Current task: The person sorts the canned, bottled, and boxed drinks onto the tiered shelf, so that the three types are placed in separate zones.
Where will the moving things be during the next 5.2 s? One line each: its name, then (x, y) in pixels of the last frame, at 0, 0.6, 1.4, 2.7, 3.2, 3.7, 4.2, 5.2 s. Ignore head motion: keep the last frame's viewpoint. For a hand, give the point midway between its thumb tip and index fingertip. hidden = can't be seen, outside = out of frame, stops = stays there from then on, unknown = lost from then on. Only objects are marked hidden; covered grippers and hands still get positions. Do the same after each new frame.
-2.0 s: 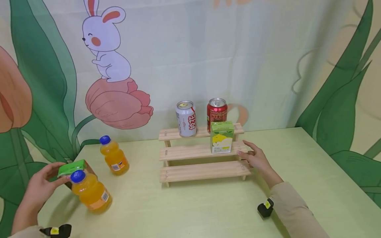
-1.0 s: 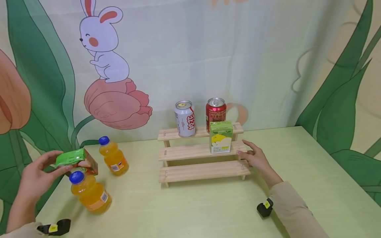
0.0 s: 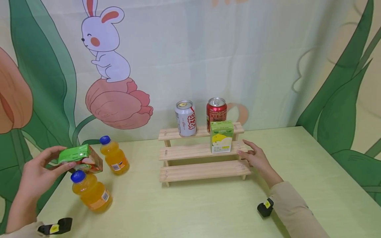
green and red juice box: (81, 159) (84, 155) (103, 156) (130, 160) (137, 159) (143, 158) (148, 156) (155, 149)
left hand: (80, 152) (83, 149) (101, 151) (126, 154) (134, 153) (140, 151) (145, 149) (153, 143)

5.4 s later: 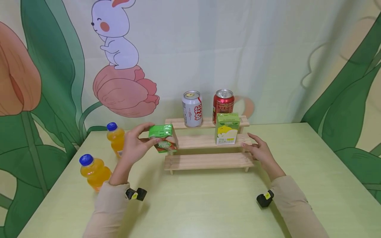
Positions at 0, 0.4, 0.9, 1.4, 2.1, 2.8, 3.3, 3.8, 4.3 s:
green and red juice box: (164, 138) (168, 136) (172, 135) (177, 134) (182, 131) (189, 131) (193, 131) stops
left hand: (161, 131) (164, 130) (168, 129) (173, 127) (178, 125) (186, 125) (191, 124) (191, 120) (191, 120)

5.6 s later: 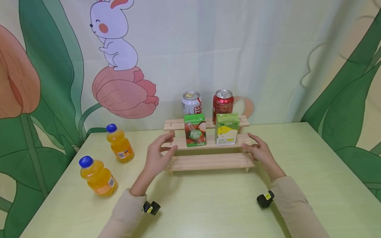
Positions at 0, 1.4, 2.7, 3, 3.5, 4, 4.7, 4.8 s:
left hand: (176, 138) (152, 149) (115, 136) (104, 135) (92, 143) (98, 154) (105, 159) (106, 158)

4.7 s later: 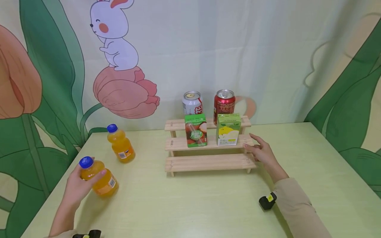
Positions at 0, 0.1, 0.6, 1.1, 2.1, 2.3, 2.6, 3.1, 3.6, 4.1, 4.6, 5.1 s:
orange juice bottle with blue cap: (99, 177) (100, 177) (100, 177) (100, 177) (101, 175) (102, 174) (104, 173) (108, 173) (117, 175) (124, 174) (132, 173) (139, 173)
left hand: (106, 159) (106, 158) (107, 156) (106, 156) (105, 155) (107, 153) (109, 153) (114, 152) (123, 152) (129, 152) (136, 152) (143, 153)

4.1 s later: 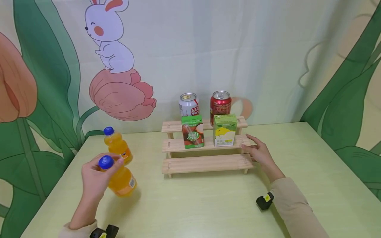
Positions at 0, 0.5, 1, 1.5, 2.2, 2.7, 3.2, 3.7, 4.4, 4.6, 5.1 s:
orange juice bottle with blue cap: (119, 177) (126, 176) (132, 177) (139, 179) (149, 175) (159, 173) (168, 173) (176, 170) (187, 166) (191, 164) (198, 160)
left hand: (125, 154) (133, 154) (140, 156) (147, 156) (158, 155) (168, 154) (177, 155) (185, 152) (197, 149) (201, 148) (207, 143)

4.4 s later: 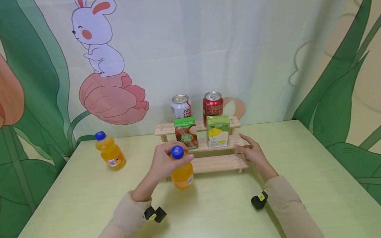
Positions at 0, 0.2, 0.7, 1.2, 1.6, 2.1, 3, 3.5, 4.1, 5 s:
orange juice bottle with blue cap: (181, 169) (185, 167) (192, 162) (198, 160) (200, 158) (204, 156) (209, 153) (209, 153) (210, 153) (217, 148)
left hand: (190, 151) (194, 149) (201, 145) (206, 143) (208, 141) (213, 140) (218, 138) (213, 142) (206, 150) (213, 146)

